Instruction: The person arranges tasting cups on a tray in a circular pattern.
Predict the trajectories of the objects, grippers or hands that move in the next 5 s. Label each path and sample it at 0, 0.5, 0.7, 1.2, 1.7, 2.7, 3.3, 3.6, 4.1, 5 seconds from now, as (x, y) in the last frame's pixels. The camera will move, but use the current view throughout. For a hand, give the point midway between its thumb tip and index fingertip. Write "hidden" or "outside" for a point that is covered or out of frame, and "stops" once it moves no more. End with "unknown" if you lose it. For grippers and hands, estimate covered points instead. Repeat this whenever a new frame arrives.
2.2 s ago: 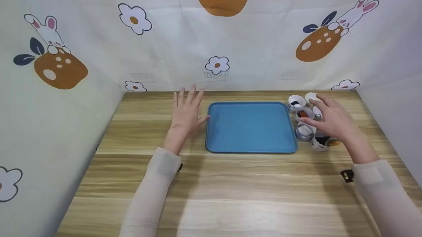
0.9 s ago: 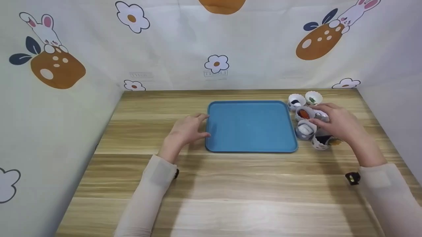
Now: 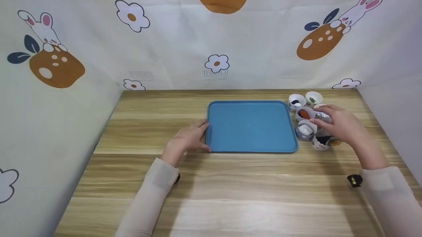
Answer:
right hand: (309, 116) (309, 116) (310, 116) (315, 117) (320, 118) (334, 119) (331, 124) (331, 125) (331, 126) (327, 128)

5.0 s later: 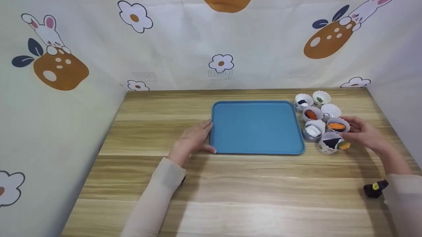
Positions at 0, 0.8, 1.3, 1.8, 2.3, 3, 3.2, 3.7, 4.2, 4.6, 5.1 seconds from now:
paper cup with orange roe sushi: (338, 126) (338, 126) (339, 127) (342, 126) (344, 125) (347, 122) (347, 121) (348, 117) (345, 115) (339, 112) (332, 111)
right hand: (335, 129) (336, 129) (336, 130) (339, 128) (341, 126) (345, 122) (346, 121) (347, 117) (342, 114) (339, 112) (331, 109)

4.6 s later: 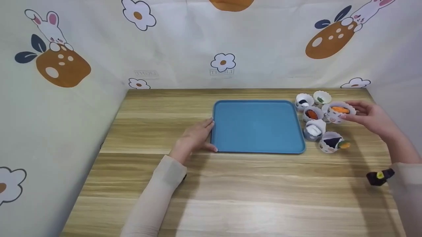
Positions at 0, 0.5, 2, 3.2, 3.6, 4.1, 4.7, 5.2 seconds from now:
paper cup with orange roe sushi: (340, 112) (333, 110) (307, 105) (286, 104) (281, 102) (275, 101) (266, 100) (261, 100)
right hand: (339, 112) (331, 109) (306, 104) (286, 103) (280, 101) (274, 99) (265, 99) (261, 99)

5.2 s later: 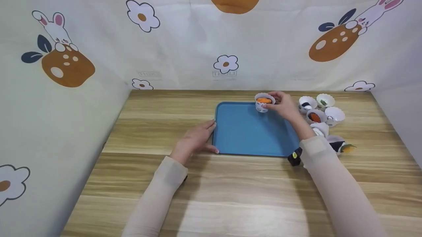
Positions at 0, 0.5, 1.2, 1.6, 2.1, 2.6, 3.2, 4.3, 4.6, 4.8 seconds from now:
right hand: (264, 101) (260, 102) (258, 103) (258, 105) (257, 105) (257, 106) (261, 104) (271, 100) (273, 101) (274, 102)

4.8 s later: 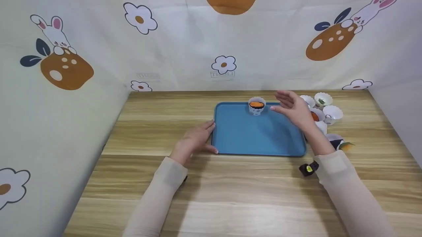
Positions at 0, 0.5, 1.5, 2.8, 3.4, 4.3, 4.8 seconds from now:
right hand: (272, 101) (275, 103) (289, 106) (310, 111) (324, 115) (332, 127) (336, 133)

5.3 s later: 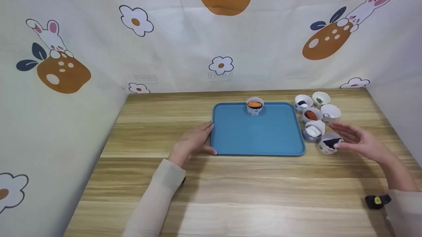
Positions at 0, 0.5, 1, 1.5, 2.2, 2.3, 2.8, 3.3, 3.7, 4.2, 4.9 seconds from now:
paper cup with seaweed hand roll: (330, 144) (330, 144) (330, 144) (331, 143) (331, 142) (331, 143) (332, 142) (329, 141) (327, 140) (321, 137) (309, 131)
right hand: (332, 136) (329, 141) (327, 142) (327, 143) (328, 142) (329, 143) (330, 142) (328, 141) (325, 139) (320, 137) (307, 131)

